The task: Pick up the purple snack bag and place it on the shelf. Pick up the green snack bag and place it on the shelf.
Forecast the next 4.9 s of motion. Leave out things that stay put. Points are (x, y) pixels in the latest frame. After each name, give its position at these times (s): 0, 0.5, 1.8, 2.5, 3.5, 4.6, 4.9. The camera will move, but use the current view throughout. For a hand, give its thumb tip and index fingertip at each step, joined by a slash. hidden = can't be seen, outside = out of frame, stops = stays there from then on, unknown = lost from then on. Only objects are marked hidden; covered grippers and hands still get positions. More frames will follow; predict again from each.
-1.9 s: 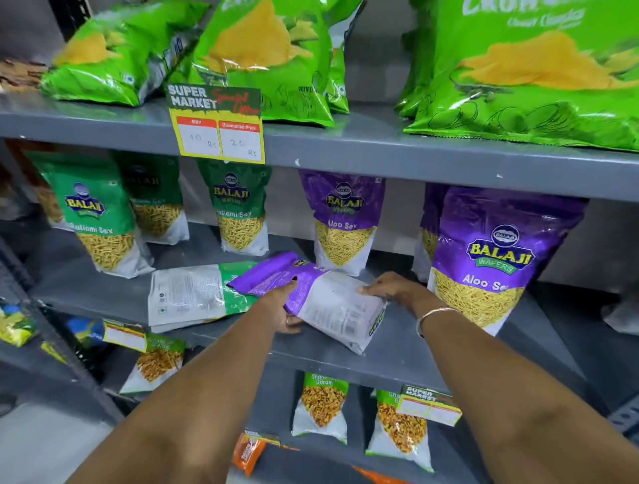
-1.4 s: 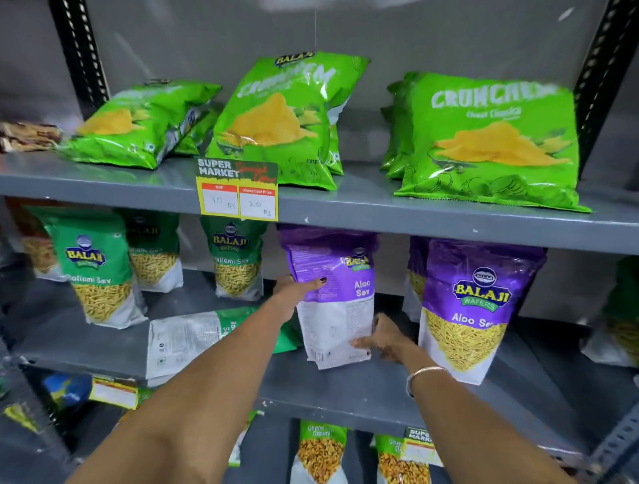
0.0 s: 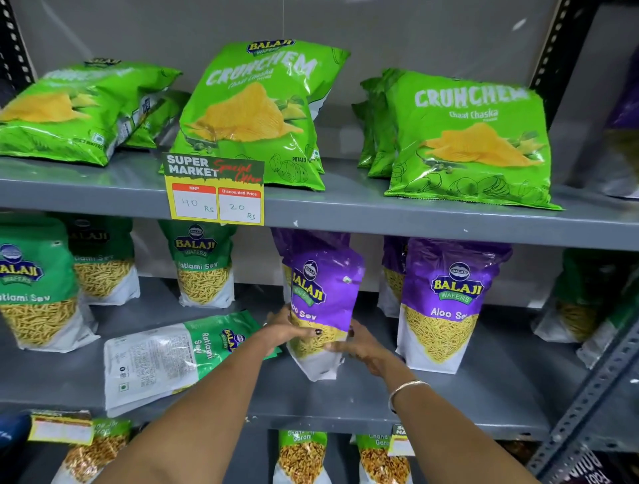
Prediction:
green Ratlami Sev snack bag: (180, 357) (180, 357) (150, 332) (163, 290) (167, 296) (176, 288) (176, 288)
left hand: (317, 336)/(292, 305) (302, 343)/(288, 322) (122, 355)/(128, 342) (161, 337)/(155, 312) (159, 340)/(160, 317) (101, 349)/(84, 354) (21, 339)/(10, 327)
right hand: (325, 353)/(332, 328) (342, 338)/(338, 322) (224, 295)/(219, 292) (198, 296)/(206, 293) (160, 343)/(196, 312) (177, 372)/(187, 372) (61, 339)/(111, 322)

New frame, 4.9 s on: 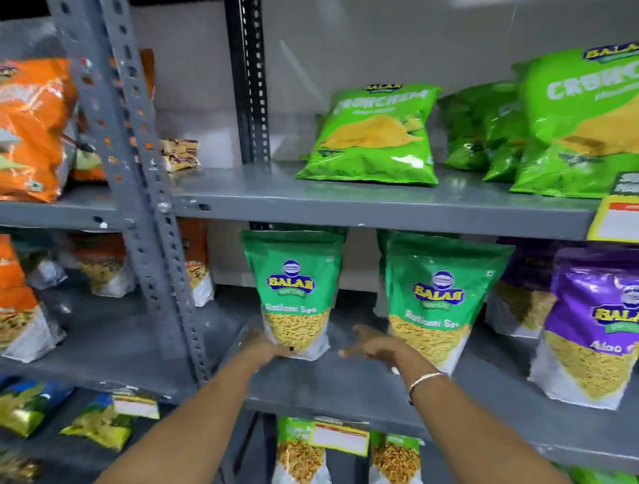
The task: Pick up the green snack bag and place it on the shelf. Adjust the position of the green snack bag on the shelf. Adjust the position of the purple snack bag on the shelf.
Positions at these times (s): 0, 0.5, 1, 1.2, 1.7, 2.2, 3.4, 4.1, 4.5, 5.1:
purple Aloo Sev snack bag: (597, 329) (597, 329) (597, 329) (597, 329) (597, 329) (597, 329) (597, 329) (598, 330) (630, 358) outside
green Ratlami Sev snack bag: (437, 302) (437, 302) (437, 302) (437, 302) (437, 302) (434, 306) (434, 337) stops
green Ratlami Sev snack bag: (294, 292) (294, 301) (288, 323) (288, 323) (278, 325) stops
left hand: (299, 348)/(268, 335) (281, 340)/(272, 337) (269, 366)/(258, 358) (268, 369)/(257, 358) (363, 394)/(344, 409) (414, 357)/(394, 341) (451, 429)/(416, 435) (590, 391)/(547, 362) (617, 420)/(563, 386) (619, 460)/(589, 466)
right hand: (333, 350)/(351, 334) (302, 343)/(322, 328) (297, 367)/(326, 345) (298, 367)/(327, 346) (424, 378)/(446, 370) (439, 361)/(442, 339) (530, 421)/(551, 422) (619, 397)/(596, 358) outside/(611, 386) outside

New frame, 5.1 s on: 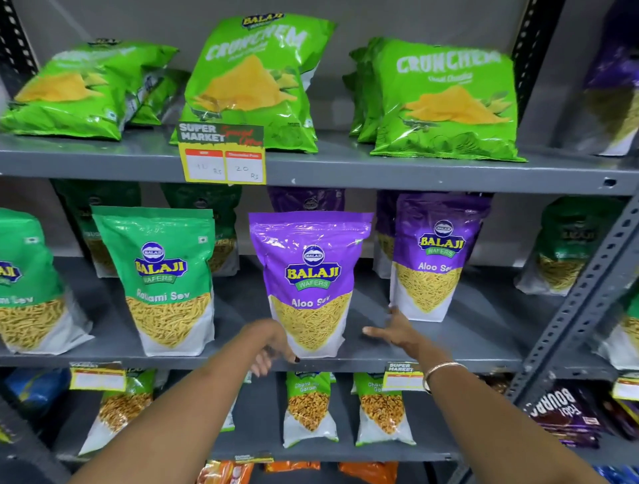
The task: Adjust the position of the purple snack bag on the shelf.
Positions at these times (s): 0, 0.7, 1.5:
purple Aloo Sev snack bag: (434, 256) (431, 258) (447, 285)
left hand: (295, 359)/(274, 367) (417, 300)/(401, 286) (436, 331)/(413, 320)
right hand: (363, 332)/(386, 312) (443, 304)/(445, 288) (461, 331)/(456, 313)

